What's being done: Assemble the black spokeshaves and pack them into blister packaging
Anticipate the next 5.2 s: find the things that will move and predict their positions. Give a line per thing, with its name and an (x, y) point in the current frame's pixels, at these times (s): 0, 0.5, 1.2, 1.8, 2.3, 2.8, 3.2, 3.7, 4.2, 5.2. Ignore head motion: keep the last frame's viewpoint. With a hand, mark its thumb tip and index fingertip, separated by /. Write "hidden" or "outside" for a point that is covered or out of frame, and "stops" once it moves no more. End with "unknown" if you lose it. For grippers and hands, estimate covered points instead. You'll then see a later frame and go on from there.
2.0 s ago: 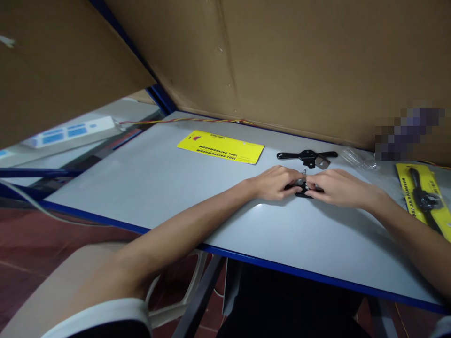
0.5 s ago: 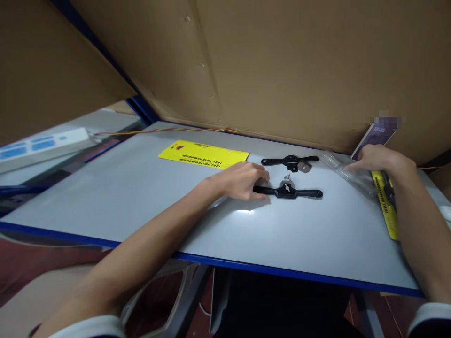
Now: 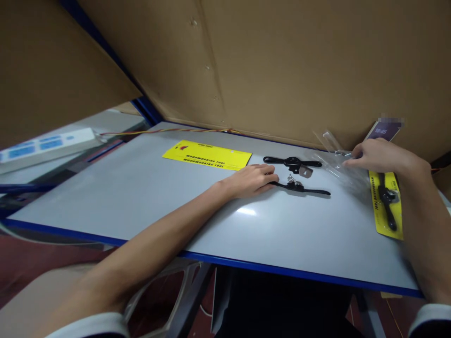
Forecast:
black spokeshave: (296, 187) (291, 171) (307, 160) (336, 193) (333, 197) (332, 196) (329, 200) (325, 206) (332, 212) hidden
clear plastic blister shell: (341, 162) (292, 166) (307, 162) (336, 195) (332, 199) (331, 199) (329, 202) (325, 209) (332, 216) (302, 199)
yellow and white backing card: (208, 153) (208, 153) (206, 145) (274, 172) (256, 180) (254, 183) (259, 187) (270, 188) (282, 192) (293, 194)
left hand: (273, 184)/(274, 184) (270, 164)/(264, 159) (232, 137)/(226, 134) (270, 175)/(294, 159) (280, 204)/(289, 176) (275, 204)/(284, 178) (280, 208)/(290, 181) (269, 173)/(271, 163) (258, 147)/(269, 149) (274, 167)/(277, 160)
right hand: (345, 163)/(356, 162) (292, 170)/(289, 180) (303, 158)/(301, 155) (339, 189)/(334, 191) (328, 183)/(330, 194) (328, 183)/(329, 193) (322, 186)/(320, 194) (330, 224)/(330, 198) (337, 227)/(338, 203) (315, 217)/(314, 194)

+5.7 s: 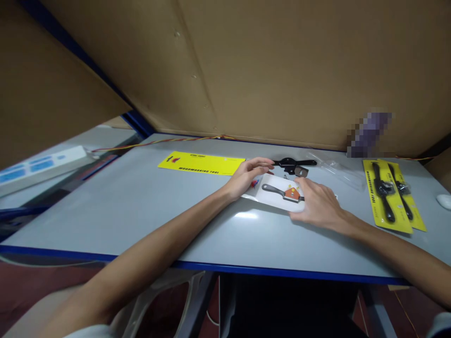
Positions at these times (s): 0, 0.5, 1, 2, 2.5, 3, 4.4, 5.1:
black spokeshave: (288, 162) (288, 162) (288, 162) (284, 161) (284, 160) (287, 163) (286, 169) (283, 170)
clear plastic blister shell: (294, 195) (404, 183) (406, 189) hidden hidden hidden hidden hidden
yellow and white backing card: (290, 193) (401, 176) (405, 184) (391, 181) stops
flat steel blade: (301, 172) (301, 172) (301, 172) (288, 155) (283, 156) (288, 160) (287, 166) hidden
small silver thumbscrew: (286, 176) (286, 176) (286, 176) hidden hidden hidden (294, 166) (291, 165)
left hand: (269, 169)/(272, 165) (264, 164)/(268, 171) (247, 159)/(247, 162) (277, 191)/(287, 193) (279, 155)/(283, 158) (282, 155)/(286, 155) (274, 165)/(280, 166) (279, 158)/(286, 158)
right hand: (292, 210)/(291, 187) (386, 178)/(402, 164) (384, 169)/(398, 170) (295, 157)/(285, 156) (289, 158)/(278, 153) (298, 170)/(296, 173) (296, 167)/(293, 172) (289, 171)/(285, 172)

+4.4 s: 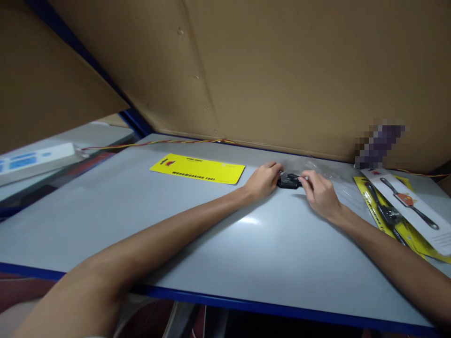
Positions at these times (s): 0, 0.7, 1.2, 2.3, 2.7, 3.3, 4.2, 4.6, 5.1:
flat steel blade: (290, 176) hidden hidden hidden (288, 176) (280, 177) stops
small silver thumbscrew: (299, 177) (295, 177) (293, 176) (294, 176) (295, 177) (287, 183) stops
left hand: (276, 174)/(282, 175) (282, 167)/(289, 167) (288, 177)/(290, 175) (289, 177)/(288, 178) (280, 181)/(290, 174) (283, 186)/(287, 174) (285, 191)/(289, 178) (284, 190)/(284, 183) (284, 191)/(284, 184)
right hand: (300, 178)/(297, 183) (293, 182)/(288, 183) (293, 181)/(288, 169) (296, 178)/(295, 179) (300, 176)/(293, 178) (291, 183)/(289, 186) (293, 187)/(286, 185) stops

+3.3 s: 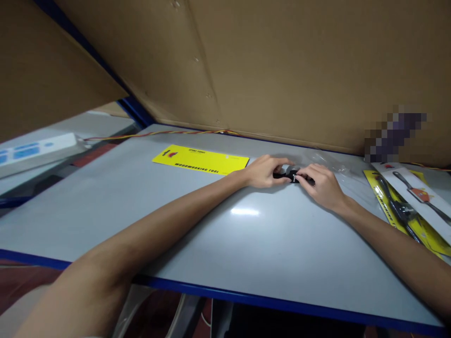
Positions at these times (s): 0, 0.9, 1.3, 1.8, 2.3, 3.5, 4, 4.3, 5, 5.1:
left hand: (290, 179)/(294, 167) (292, 184)/(296, 171) (291, 183)/(290, 176) (291, 184)/(290, 177) (291, 183)/(289, 176) (291, 184)/(295, 172) (290, 184)/(296, 172) (292, 185)/(287, 179) (289, 184)/(297, 171) (290, 184)/(296, 172)
right hand: (298, 175)/(296, 179) (300, 180)/(293, 178) (295, 179)/(289, 179) (298, 180)/(291, 179) (298, 179)/(297, 181) (298, 180)/(299, 181) (298, 182)/(300, 187) (297, 180)/(295, 174) (301, 183)/(295, 181) (303, 180)/(296, 177)

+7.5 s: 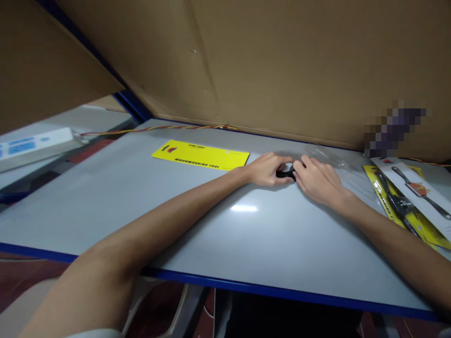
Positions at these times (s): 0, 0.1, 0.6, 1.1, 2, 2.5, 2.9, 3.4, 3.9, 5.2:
black spokeshave: (289, 172) (289, 172) (294, 174) (298, 178) (298, 174) (295, 171) (297, 170) (297, 169) (294, 172) (301, 171)
clear plastic blister shell: (341, 165) (341, 165) (341, 165) (341, 165) (341, 165) (341, 165) (341, 165) (341, 165) (342, 168) (306, 167)
left hand: (292, 180)/(285, 174) (293, 180)/(285, 174) (294, 182)/(297, 169) (295, 185)/(297, 177) (294, 175)/(295, 170) (294, 172)/(294, 170) (294, 172)/(292, 168) (293, 174)/(293, 168) (285, 178)/(285, 167) (286, 168)/(285, 166)
right hand: (298, 172)/(298, 172) (299, 173)/(297, 173) (302, 167)/(304, 177) (303, 170)/(306, 179) (302, 169)/(305, 169) (298, 171)/(303, 178) (300, 170)/(302, 175) (299, 169)/(297, 180) (333, 168)/(338, 162) (306, 166)/(299, 164)

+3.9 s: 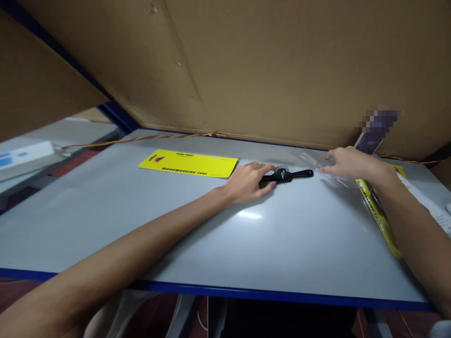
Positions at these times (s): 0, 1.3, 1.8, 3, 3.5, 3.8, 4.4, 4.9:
black spokeshave: (283, 176) (288, 175) (285, 174) (292, 178) (300, 170) (307, 167) stops
clear plastic blister shell: (328, 169) (291, 171) (287, 179) (289, 181) (298, 175) (303, 169) stops
yellow and white backing card: (188, 163) (188, 163) (188, 163) (182, 161) (185, 165) (218, 159) (221, 159) (219, 172)
left hand: (274, 182)/(274, 171) (274, 172)/(274, 170) (273, 166)/(268, 164) (227, 153)/(221, 152) (239, 151)/(229, 154) (243, 164)/(245, 159) (261, 172)/(257, 143) (262, 173)/(259, 159)
right hand: (321, 169)/(325, 164) (292, 169)/(287, 167) (301, 180)/(281, 174) (286, 177)/(283, 170) (282, 181)/(295, 163) (285, 171)/(301, 157) (284, 174)/(295, 159) (283, 179)/(295, 160)

